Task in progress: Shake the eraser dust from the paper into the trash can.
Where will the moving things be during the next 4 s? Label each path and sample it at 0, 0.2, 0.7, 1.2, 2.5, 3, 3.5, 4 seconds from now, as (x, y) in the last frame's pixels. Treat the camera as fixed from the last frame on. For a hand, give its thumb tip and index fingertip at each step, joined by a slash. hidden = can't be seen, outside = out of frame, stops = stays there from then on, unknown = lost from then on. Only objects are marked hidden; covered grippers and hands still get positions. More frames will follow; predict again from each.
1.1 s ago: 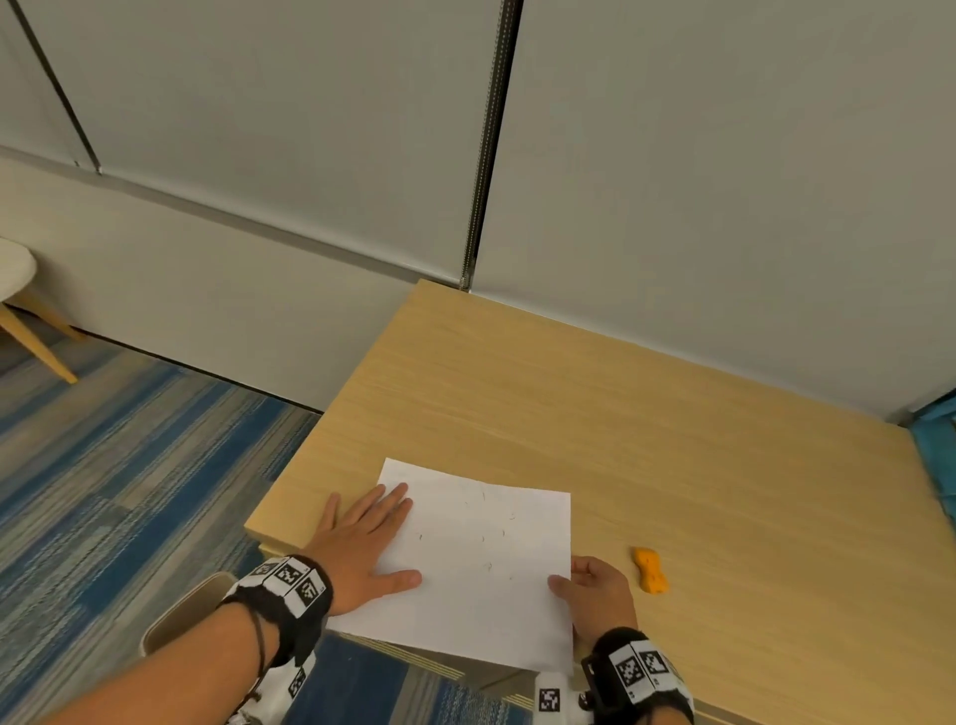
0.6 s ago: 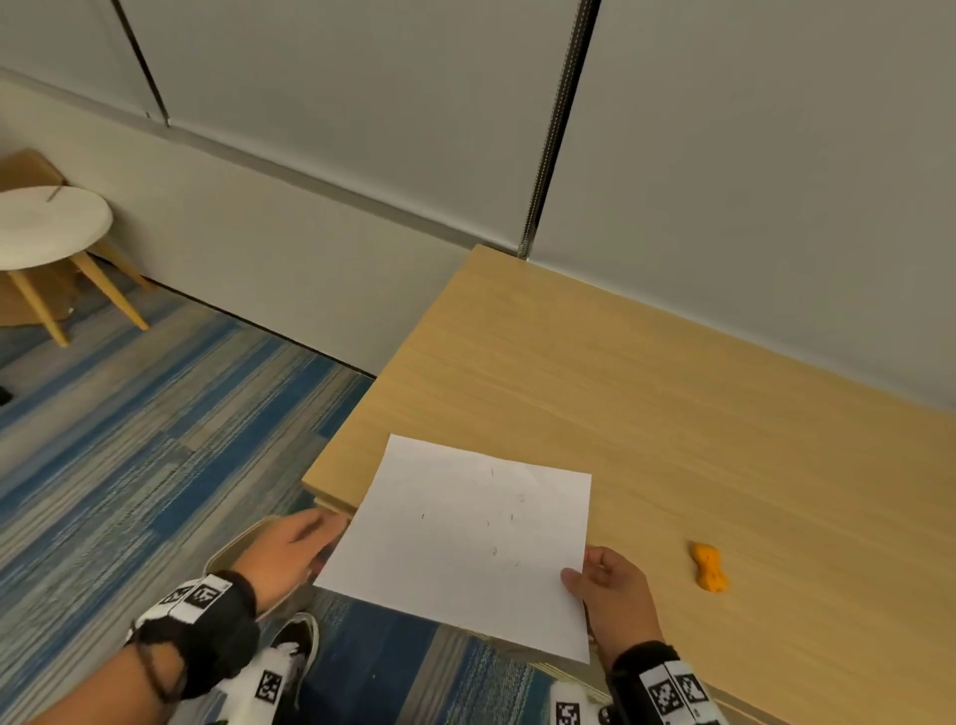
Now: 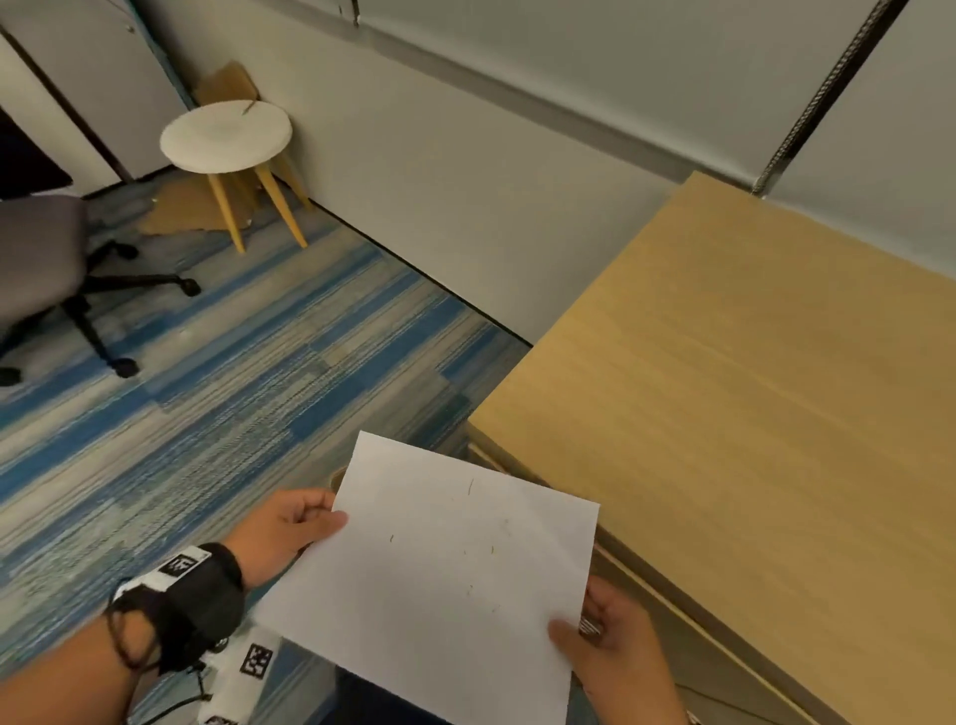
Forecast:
white sheet of paper: (444, 574) (407, 605) (397, 604) (402, 522) (384, 504) (383, 512) (397, 500) (402, 499)
left hand: (352, 515)/(350, 521) (326, 565)/(329, 566) (317, 572)/(323, 569) (347, 519)/(350, 508) (379, 505)/(374, 490) (387, 514)/(392, 489) (381, 501)/(377, 485) (381, 501)/(372, 481)
right hand: (548, 633)/(537, 589) (497, 647)/(482, 613) (455, 645)/(448, 623) (440, 549)/(429, 542) (402, 521)/(389, 513) (401, 535)/(389, 526) (412, 528)/(400, 517) (418, 523)/(406, 519)

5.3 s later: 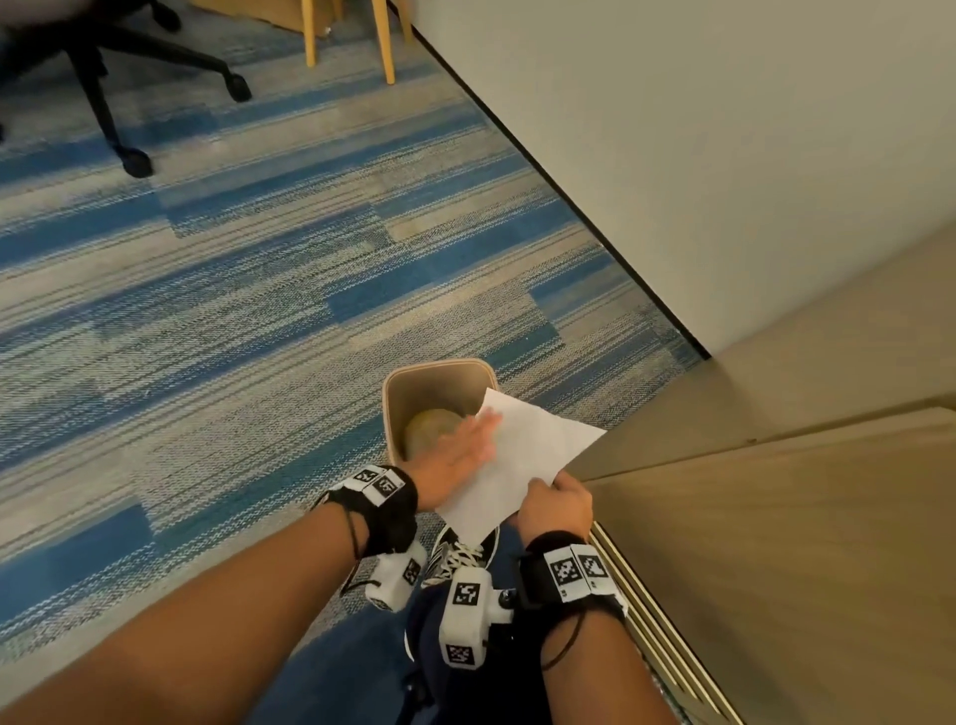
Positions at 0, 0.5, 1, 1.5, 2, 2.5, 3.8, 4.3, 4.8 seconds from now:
white sheet of paper: (508, 459) (507, 467) (516, 475) (518, 467) (506, 460) (550, 501) hidden hidden hidden
left hand: (497, 449)/(497, 419) (457, 418)/(450, 410) (466, 444)/(458, 463) (460, 410)/(456, 401) (474, 445)/(467, 433) (434, 441)/(437, 450) outside outside unknown
right hand: (534, 489)/(517, 484) (545, 489)/(530, 486) (558, 483)/(542, 479) (586, 470)/(569, 477) (569, 469)/(547, 467) (686, 545)/(657, 536) unknown

